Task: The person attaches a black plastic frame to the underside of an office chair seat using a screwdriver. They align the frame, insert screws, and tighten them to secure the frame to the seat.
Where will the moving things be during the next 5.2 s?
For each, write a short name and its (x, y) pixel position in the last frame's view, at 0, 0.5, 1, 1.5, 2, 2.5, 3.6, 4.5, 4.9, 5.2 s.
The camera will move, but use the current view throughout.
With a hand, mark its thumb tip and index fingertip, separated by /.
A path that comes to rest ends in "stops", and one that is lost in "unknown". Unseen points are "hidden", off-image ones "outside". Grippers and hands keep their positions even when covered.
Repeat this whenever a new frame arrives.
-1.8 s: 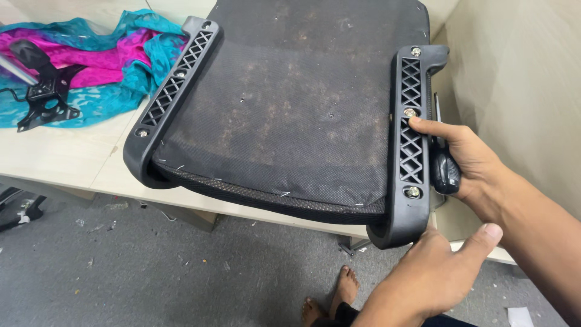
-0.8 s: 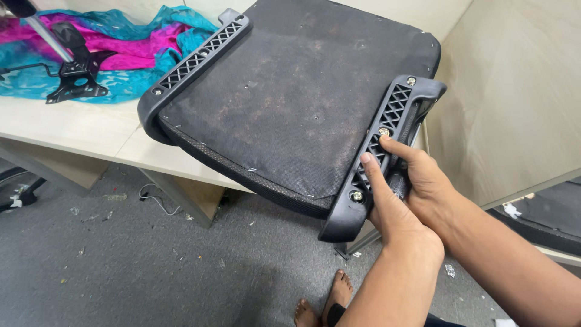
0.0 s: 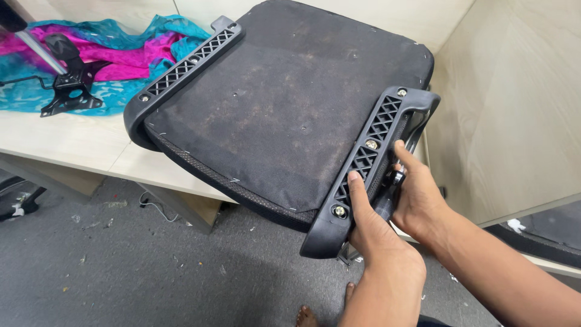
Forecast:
black office chair seat: (285, 111) (292, 108) (290, 108) (293, 105) (295, 105) (298, 112) (296, 108) (291, 109) stops
black plastic armrest frame: (366, 162) (359, 164) (349, 163) (334, 165) (333, 165) (333, 168) (329, 166) (329, 172) stops
black-handled screwdriver: (392, 189) (406, 154) (399, 154) (388, 160) (386, 161) (389, 161) (413, 167) (404, 153) (402, 116) (390, 116)
silver screw: (371, 144) (371, 144) (371, 144) (371, 144) (371, 144) (371, 144) hidden (367, 166) (380, 170) (394, 178)
left hand: (348, 173)/(364, 173) (340, 177)/(350, 187) (330, 177)/(334, 185) (307, 183)/(315, 189) (311, 178)/(301, 184) (330, 160)/(317, 184) (322, 156)/(326, 170) (318, 164)/(331, 171) (315, 168)/(334, 176) (319, 168)/(336, 175)
right hand: (398, 142)/(370, 156) (400, 107)/(392, 114) (391, 111)/(393, 115) (383, 121)/(380, 126) (383, 124)/(381, 129) (384, 126)/(380, 132) (406, 149)/(400, 143) (449, 160)/(409, 142) (422, 127)/(419, 107) (389, 125)/(376, 90)

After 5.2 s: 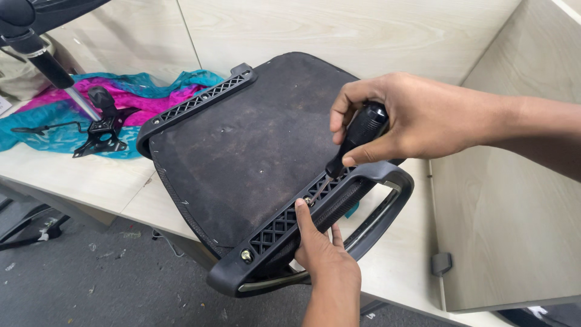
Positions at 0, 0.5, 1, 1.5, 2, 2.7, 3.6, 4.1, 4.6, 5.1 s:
black-handled screwdriver: (347, 153) (331, 147) (328, 156) (335, 147) (325, 152) (319, 151) (328, 156) (327, 156) (318, 167) (305, 167)
silver screw: (308, 202) (309, 203) (313, 205) (310, 204) (310, 205) (310, 206) (316, 215) (317, 224) (306, 231) (305, 224)
right hand: (344, 161)/(334, 130) (330, 154)/(323, 116) (323, 167)/(314, 129) (336, 153)/(321, 116) (324, 161)/(315, 127) (329, 145)/(297, 112) (332, 152)/(301, 116) (332, 138)/(291, 97) (318, 151)/(283, 117) (305, 164)/(277, 138)

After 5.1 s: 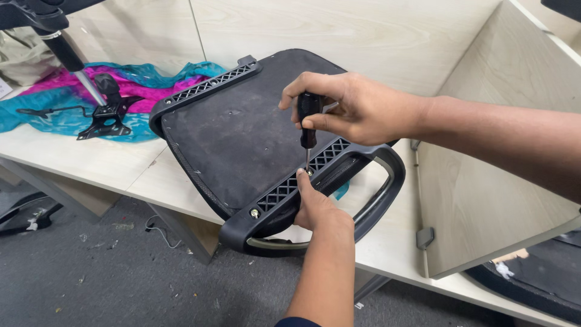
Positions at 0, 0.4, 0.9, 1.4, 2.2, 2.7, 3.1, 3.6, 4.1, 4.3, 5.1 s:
black-handled screwdriver: (308, 132) (311, 130) (316, 122) (314, 125) (314, 121) (321, 121) (320, 120) (323, 121) (317, 122) (314, 123) (377, 82)
left hand: (300, 171)/(307, 189) (300, 170)/(307, 186) (294, 172)/(295, 180) (290, 173)/(302, 180) stops
right hand: (308, 129)/(285, 106) (312, 129)/(287, 111) (312, 119)/(305, 94) (313, 121)/(298, 101) (318, 113)/(299, 99) (317, 117)/(318, 95) (323, 115)/(313, 96) (326, 111)/(327, 96) (314, 110)/(315, 99) (308, 115)/(300, 101) (376, 52)/(381, 49)

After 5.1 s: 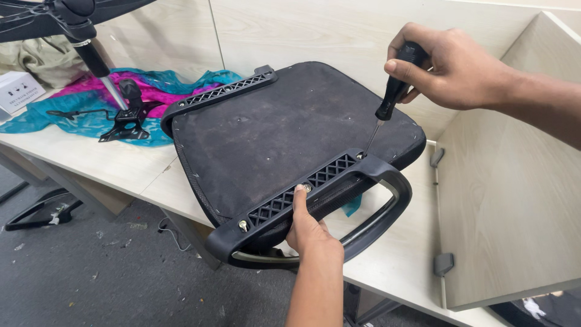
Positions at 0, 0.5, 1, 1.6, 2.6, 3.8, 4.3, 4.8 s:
black plastic armrest frame: (309, 197) (307, 198) (307, 197) (307, 197) (302, 198) (296, 199) stops
black-handled screwdriver: (391, 98) (391, 98) (388, 99) (381, 101) (381, 99) (381, 99) (382, 98) (373, 101)
left hand: (298, 188)/(304, 196) (296, 189)/(305, 197) (295, 188)/(304, 196) (296, 188)/(305, 195) (289, 190)/(299, 197) stops
right hand: (392, 66)/(397, 63) (396, 67)/(402, 64) (392, 75)/(391, 66) (384, 82)/(361, 57) (384, 75)/(357, 49) (384, 82)/(390, 70) (383, 81)/(387, 71) (372, 87)/(359, 70)

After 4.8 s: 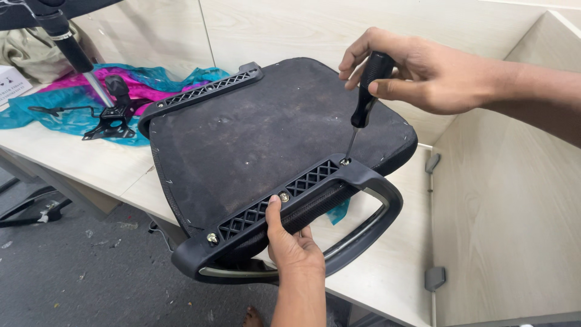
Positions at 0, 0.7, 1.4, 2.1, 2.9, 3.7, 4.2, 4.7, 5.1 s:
right hand: (363, 91)/(350, 72) (361, 90)/(342, 70) (367, 82)/(349, 68) (368, 77)/(354, 68) (365, 85)/(364, 72) (367, 87)/(355, 71) (364, 89)/(362, 77) (369, 89)/(358, 71) (368, 87)/(360, 70)

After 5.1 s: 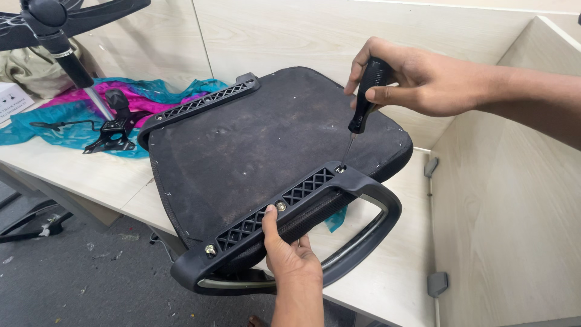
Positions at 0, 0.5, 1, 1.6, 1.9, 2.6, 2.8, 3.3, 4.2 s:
left hand: (271, 208)/(284, 212) (270, 208)/(283, 211) (271, 209)/(285, 212) (269, 208)/(284, 215) (268, 209)/(284, 216) (277, 211)/(288, 214) (290, 206)/(288, 223) (312, 184)/(306, 216) (319, 177)/(327, 192)
right hand: (360, 97)/(352, 80) (358, 95)/(359, 87) (361, 97)/(367, 90) (360, 96)/(359, 83) (366, 99)/(359, 80) (367, 99)/(358, 82) (367, 99)/(357, 81) (367, 102)/(355, 83) (362, 104)/(353, 78)

